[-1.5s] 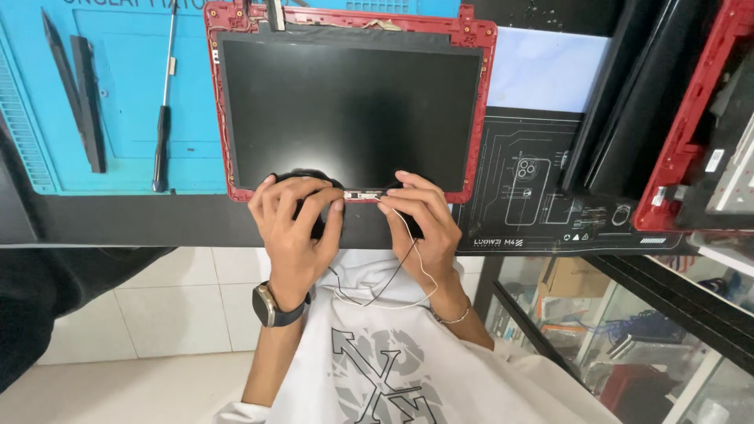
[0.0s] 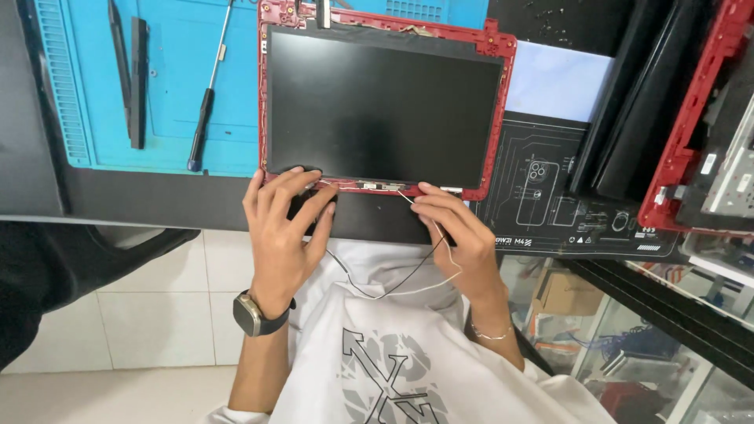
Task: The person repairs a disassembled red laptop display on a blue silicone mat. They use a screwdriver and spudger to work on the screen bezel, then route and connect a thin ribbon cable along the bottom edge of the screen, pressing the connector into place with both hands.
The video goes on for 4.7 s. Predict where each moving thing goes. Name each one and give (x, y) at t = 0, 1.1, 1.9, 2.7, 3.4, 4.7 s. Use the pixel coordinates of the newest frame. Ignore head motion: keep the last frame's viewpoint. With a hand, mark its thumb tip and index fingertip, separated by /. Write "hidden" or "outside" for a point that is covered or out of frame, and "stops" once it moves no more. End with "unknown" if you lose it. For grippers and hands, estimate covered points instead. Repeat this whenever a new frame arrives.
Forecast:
thin white and black cable: (449, 252) (350, 218) (359, 219) (408, 231) (397, 226) (396, 221)
left hand: (327, 206)/(329, 190) (291, 200)/(282, 186) (314, 204)/(307, 178) (350, 174)/(355, 161) stops
right hand: (421, 216)/(418, 208) (342, 192)/(332, 178) (342, 197)/(331, 171) (408, 196)/(413, 192) (395, 197)/(409, 199) (392, 197)/(405, 201)

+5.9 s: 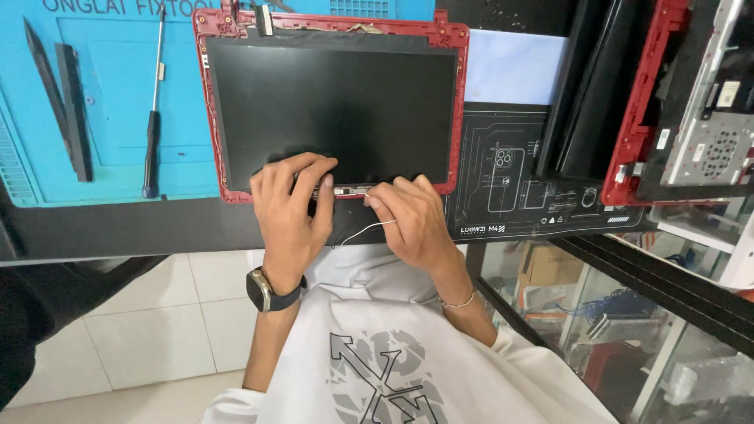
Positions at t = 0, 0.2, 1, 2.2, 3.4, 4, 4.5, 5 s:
thin white and black cable: (377, 224) (381, 228) (381, 229) (385, 225) (392, 248) (391, 232) (426, 210) (426, 210)
left hand: (328, 177)/(330, 162) (328, 178)/(331, 162) (327, 176)/(332, 159) (328, 176)/(332, 163) (341, 203)/(345, 188) (341, 195)/(345, 181) (252, 182)/(219, 155) (254, 186)/(219, 154)
right hand: (372, 201)/(375, 203) (381, 200)/(373, 205) (369, 206)/(382, 205) (375, 193)/(379, 192) (386, 200)/(378, 182) (383, 202)/(375, 181) (407, 210)/(423, 170) (428, 198)/(468, 140)

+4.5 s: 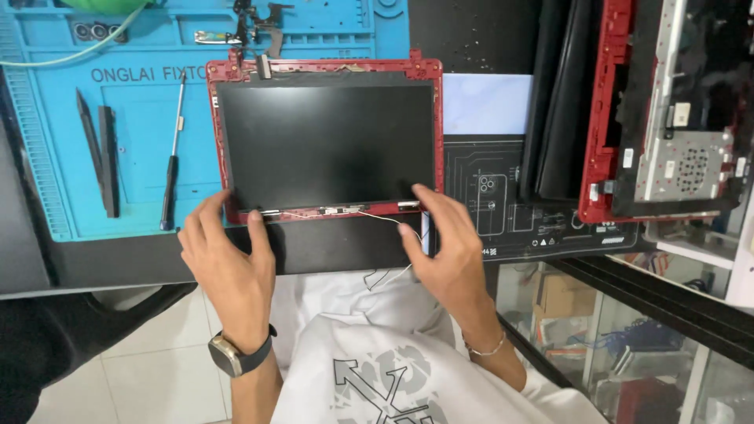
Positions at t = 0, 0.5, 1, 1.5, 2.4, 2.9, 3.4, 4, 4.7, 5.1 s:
thin white and black cable: (418, 238) (418, 238) (418, 238) (418, 238) (389, 264) (379, 263) (383, 263) (379, 261) (386, 263) (388, 266)
left hand: (255, 212)/(226, 190) (257, 215)/(227, 189) (255, 218)/(226, 188) (286, 209)/(237, 184) (335, 223)/(335, 206) (334, 224)/(340, 206) (343, 228)/(343, 207) stops
right hand: (396, 230)/(406, 193) (416, 220)/(448, 166) (465, 204)/(463, 165) (465, 197)/(461, 162) (368, 209)/(369, 202) (367, 207)/(372, 206) (366, 208)/(370, 205) (370, 207)/(373, 207) (369, 205)/(373, 202) (370, 210)/(378, 210)

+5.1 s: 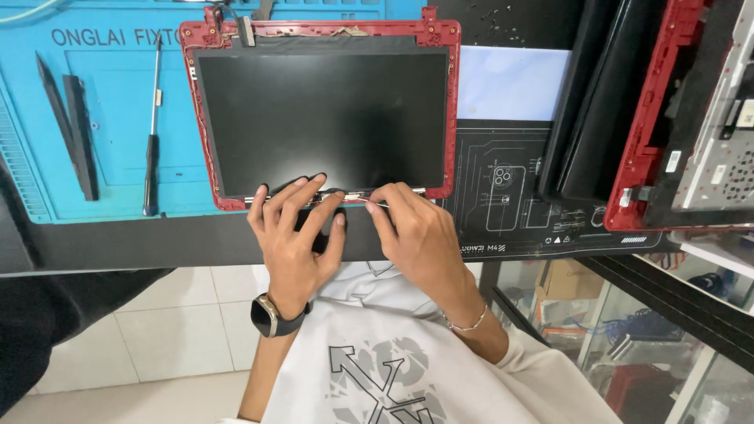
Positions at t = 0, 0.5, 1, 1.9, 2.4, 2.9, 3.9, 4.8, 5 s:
thin white and black cable: (388, 265) (397, 207) (399, 207) (392, 268) (393, 272) (402, 273) (398, 219) (392, 282) (388, 283)
left hand: (338, 215)/(342, 197) (337, 213)/(341, 195) (340, 213)/(341, 194) (343, 213)/(353, 203) (331, 219)/(352, 204) (330, 217)/(347, 203) (330, 220)/(342, 207) (318, 227)/(329, 217) (330, 230)/(336, 216)
right hand: (370, 204)/(379, 205) (379, 192)/(384, 198) (375, 195)/(386, 203) (372, 181)/(370, 191) (371, 182)/(370, 193) (376, 195)/(374, 205) (368, 206)/(368, 200) (360, 202)/(360, 191) (357, 203)/(355, 195)

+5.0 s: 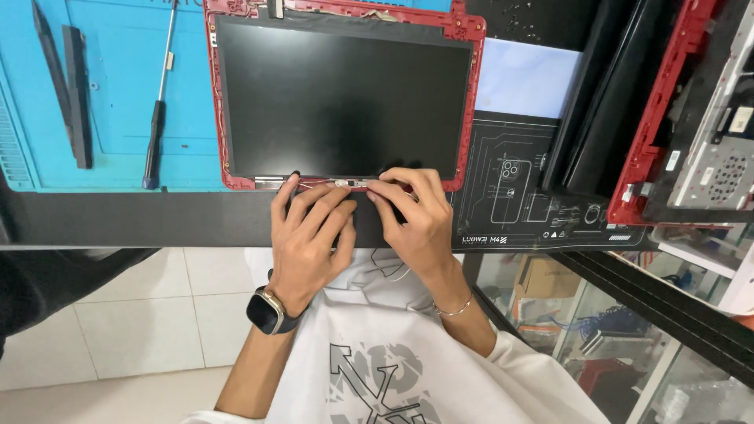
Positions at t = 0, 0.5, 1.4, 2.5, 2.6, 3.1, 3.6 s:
thin white and black cable: (398, 274) (392, 266) (402, 263) stops
left hand: (344, 218)/(352, 204) (354, 219)/(348, 215) (374, 230)/(366, 221) (380, 201)/(362, 208) (377, 208)/(361, 207) (366, 228)/(351, 226) (371, 220)/(365, 208)
right hand: (373, 192)/(373, 183) (371, 195)/(370, 185) (384, 189)/(386, 182) stops

